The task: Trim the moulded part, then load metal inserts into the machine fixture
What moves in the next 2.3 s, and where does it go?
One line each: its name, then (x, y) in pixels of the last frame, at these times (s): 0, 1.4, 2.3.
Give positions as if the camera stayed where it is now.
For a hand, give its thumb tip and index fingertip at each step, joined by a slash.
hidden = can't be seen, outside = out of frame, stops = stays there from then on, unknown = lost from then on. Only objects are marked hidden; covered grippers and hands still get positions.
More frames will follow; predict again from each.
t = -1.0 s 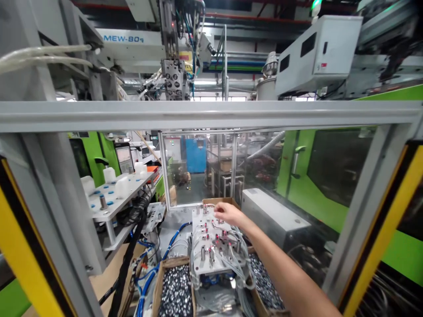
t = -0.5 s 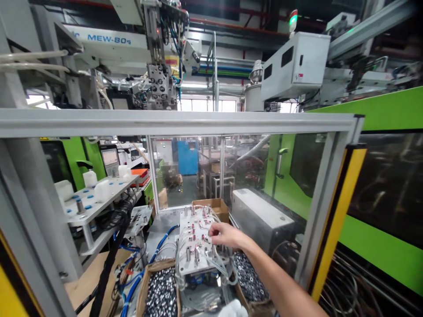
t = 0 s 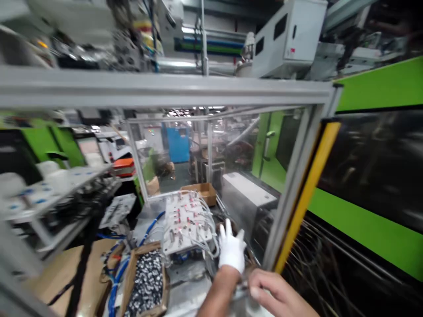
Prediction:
right hand: (250, 287)/(253, 302) outside/(259, 310) (258, 308)/(255, 305)

